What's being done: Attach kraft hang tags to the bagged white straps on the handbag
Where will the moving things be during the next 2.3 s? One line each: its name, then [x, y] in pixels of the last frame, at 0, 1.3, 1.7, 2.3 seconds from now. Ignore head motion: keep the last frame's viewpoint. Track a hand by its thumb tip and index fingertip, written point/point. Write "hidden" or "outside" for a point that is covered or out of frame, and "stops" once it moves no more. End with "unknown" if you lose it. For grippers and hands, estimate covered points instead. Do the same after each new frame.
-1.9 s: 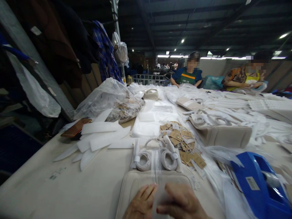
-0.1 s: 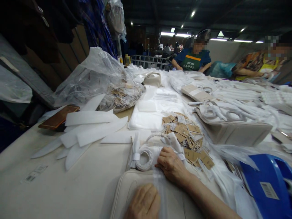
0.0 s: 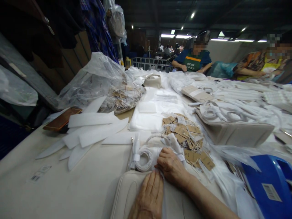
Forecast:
right hand: [156, 165]/[160, 169] outside outside [210, 210]/outside

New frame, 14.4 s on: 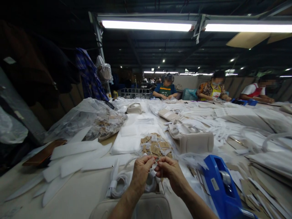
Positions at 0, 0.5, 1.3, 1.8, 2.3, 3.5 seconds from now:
beige handbag with bagged white straps: [132, 202] [132, 202] [132, 202] [132, 202] [132, 193] [126, 200]
kraft hang tag with string: [162, 178] [159, 185] [157, 185] [162, 174] [160, 170] hidden
left hand: [155, 158]/[158, 159] [152, 162]/[155, 164] [150, 171]/[151, 177] [136, 168]/[141, 170] [137, 164]/[141, 163] [125, 168]/[131, 168]
right hand: [157, 161]/[158, 164] [153, 164]/[154, 167] [154, 164]/[155, 170] [156, 156]/[158, 160] [141, 161]/[142, 163] [136, 163]/[137, 163]

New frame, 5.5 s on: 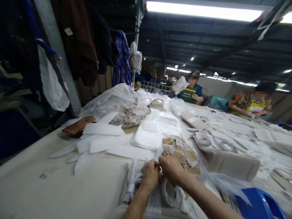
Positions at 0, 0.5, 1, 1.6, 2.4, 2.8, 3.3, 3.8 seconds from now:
beige handbag with bagged white straps: [153, 208] [156, 218] [156, 218] [156, 218] [156, 218] [156, 218] [156, 218] [158, 205]
kraft hang tag with string: hidden [167, 187] [171, 183] hidden hidden hidden hidden hidden
left hand: [157, 166]/[161, 169] [156, 167]/[158, 170] [161, 178]/[158, 182] [172, 199]/[165, 184] [166, 177]/[161, 169] [156, 186]/[157, 176] [153, 197]/[161, 196] [154, 150]/[154, 145]
right hand: [163, 166]/[159, 166] [162, 178]/[163, 169] [166, 175]/[166, 174] [165, 181]/[171, 184] [167, 175]/[167, 186] [170, 169]/[167, 166] [163, 166]/[160, 168] [167, 153]/[165, 158]

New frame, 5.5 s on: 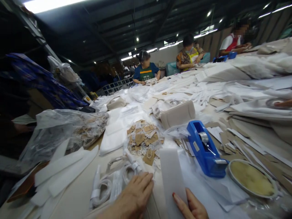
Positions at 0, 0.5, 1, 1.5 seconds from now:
beige handbag with bagged white straps: [120, 204] [124, 197] [119, 195] [120, 197]
left hand: [150, 209]/[156, 188] [147, 206]/[149, 200] [146, 205]/[145, 208] [150, 209]/[150, 214]

